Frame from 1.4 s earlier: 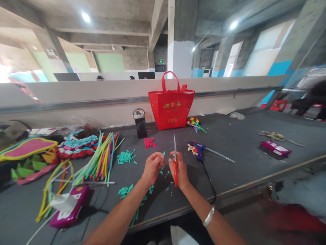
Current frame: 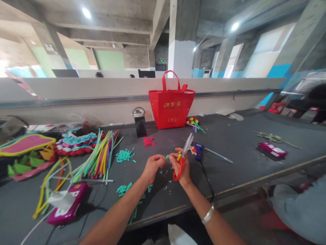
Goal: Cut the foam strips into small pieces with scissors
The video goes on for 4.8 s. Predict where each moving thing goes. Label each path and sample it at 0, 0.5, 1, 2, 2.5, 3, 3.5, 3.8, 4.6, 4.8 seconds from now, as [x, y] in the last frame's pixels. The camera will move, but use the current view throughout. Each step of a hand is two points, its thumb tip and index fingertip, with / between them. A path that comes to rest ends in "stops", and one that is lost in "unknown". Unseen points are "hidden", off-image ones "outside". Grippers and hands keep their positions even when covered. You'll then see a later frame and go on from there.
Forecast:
red-handled scissors: [182, 157] [179, 159] [170, 161] [171, 160] [172, 161] [170, 163] [171, 162] [171, 162] [173, 161] [176, 159]
small teal foam piece: [167, 157] [167, 157] [160, 150] [165, 148] [165, 146] [166, 152] [166, 148] [165, 147] [137, 145] [160, 150]
left hand: [166, 161]/[166, 162] [165, 160]/[166, 161] [160, 153]/[160, 155] [167, 151]/[167, 151] [165, 150]/[166, 151] [166, 151]/[166, 153] [166, 151]/[166, 154] [165, 150]/[165, 154] [137, 149]/[137, 150] [159, 154]/[159, 154]
right hand: [172, 156]/[175, 151] [170, 158]/[174, 152] [168, 161]/[169, 155] [170, 162]/[171, 154] [169, 161]/[170, 156] [167, 164]/[167, 158] [169, 163]/[168, 160] [168, 164]/[167, 158] [170, 160]/[170, 157] [170, 159]/[170, 156]

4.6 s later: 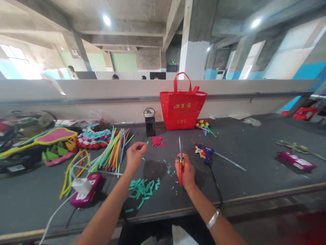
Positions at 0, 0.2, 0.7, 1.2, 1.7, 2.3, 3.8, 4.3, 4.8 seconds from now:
small teal foam piece: [147, 143] [169, 149] [176, 158] [175, 159] [170, 144] [172, 151] [172, 150] [171, 147] [142, 147]
left hand: [147, 147]/[147, 148] [168, 153]/[168, 153] [175, 161]/[176, 161] [174, 161]/[174, 162] [170, 149]/[170, 149] [172, 151]/[171, 152] [171, 152]/[171, 152] [169, 150]/[169, 152] [142, 151]/[141, 152]

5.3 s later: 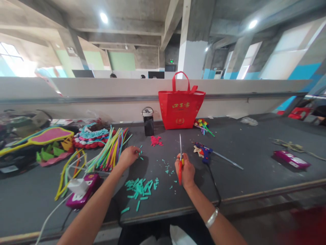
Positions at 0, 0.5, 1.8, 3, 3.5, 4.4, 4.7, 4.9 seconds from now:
small teal foam piece: [142, 158] [144, 157] [172, 147] [170, 145] [142, 147] hidden hidden hidden
left hand: [137, 154]/[140, 154] [142, 157]/[143, 158] [170, 151]/[169, 150] [168, 150]/[167, 150] [142, 154]/[143, 154] [149, 176]/[150, 177] [163, 164]/[161, 162] [169, 163]/[168, 159]
right hand: [180, 160]/[179, 158] [178, 160]/[178, 158] [173, 161]/[174, 156] stops

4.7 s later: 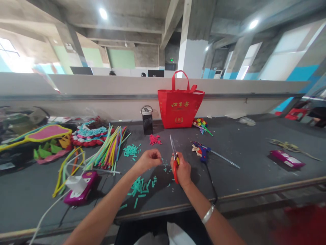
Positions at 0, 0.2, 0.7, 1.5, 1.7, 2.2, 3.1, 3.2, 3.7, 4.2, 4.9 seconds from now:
red-handled scissors: [175, 158] [177, 158] [174, 160] [183, 157] [183, 157] [182, 158] [174, 159] [174, 159] [173, 159] [175, 160] [182, 159]
small teal foam piece: [162, 160] [166, 158] [168, 158] [173, 158] [174, 157] [173, 157] [171, 146] [171, 146] [170, 147] [171, 145] [173, 158]
left hand: [161, 162]/[159, 160] [167, 161]/[166, 157] [167, 163]/[166, 159] [170, 160]/[172, 161] [171, 159]/[173, 162] [170, 160]/[170, 162] [170, 148]/[169, 150] [170, 148]/[169, 150] [170, 148]/[169, 150] [169, 148]/[169, 150] [173, 159]/[173, 161]

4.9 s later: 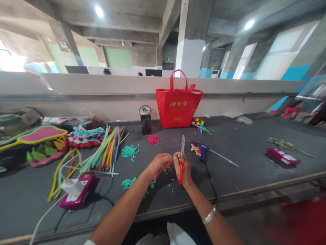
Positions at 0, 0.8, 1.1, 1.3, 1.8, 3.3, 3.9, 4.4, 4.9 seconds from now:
red-handled scissors: [181, 159] [183, 158] [173, 159] [171, 160] stops
small teal foam piece: [173, 158] [174, 154] [167, 146] [165, 145] [168, 148] [165, 147] [166, 150] [167, 151] [168, 147]
left hand: [172, 159]/[173, 161] [172, 157]/[173, 159] [166, 149]/[166, 151] [166, 149]/[165, 151] [168, 151]/[167, 151] [165, 151]/[164, 153] [165, 154]/[164, 155] [165, 154]/[164, 155] [167, 151]/[167, 151]
right hand: [176, 157]/[174, 157] [177, 156]/[176, 155] [170, 162]/[173, 153] [170, 162]/[171, 154] [170, 162]/[173, 155] [169, 164]/[171, 157] [167, 165]/[169, 159] [169, 164]/[169, 161] [170, 163]/[169, 160]

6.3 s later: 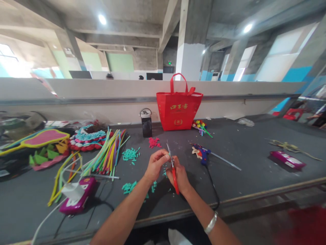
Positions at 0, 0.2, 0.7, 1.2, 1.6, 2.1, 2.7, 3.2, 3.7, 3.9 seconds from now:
red-handled scissors: [173, 165] [173, 165] [174, 165] [179, 163] [187, 162] [190, 161] [182, 162] [177, 164] stops
small teal foam piece: [170, 155] [170, 154] [171, 155] [171, 154] [172, 156] [175, 159] [171, 151] [176, 148] [178, 150] [178, 150]
left hand: [169, 156]/[169, 159] [169, 156]/[168, 159] [170, 157]/[170, 159] [170, 157]/[170, 161] [171, 159]/[169, 162] [173, 160]/[174, 159] [171, 155]/[171, 156] [175, 151]/[174, 153] [177, 152]/[176, 155] [177, 153]/[176, 155]
right hand: [169, 169]/[169, 162] [170, 168]/[169, 163] [170, 168]/[169, 162] [175, 165]/[173, 161] [176, 160]/[177, 157] [179, 158]/[183, 155] [174, 162]/[176, 157] [169, 165]/[172, 160] [170, 164]/[174, 160] [172, 164]/[174, 161]

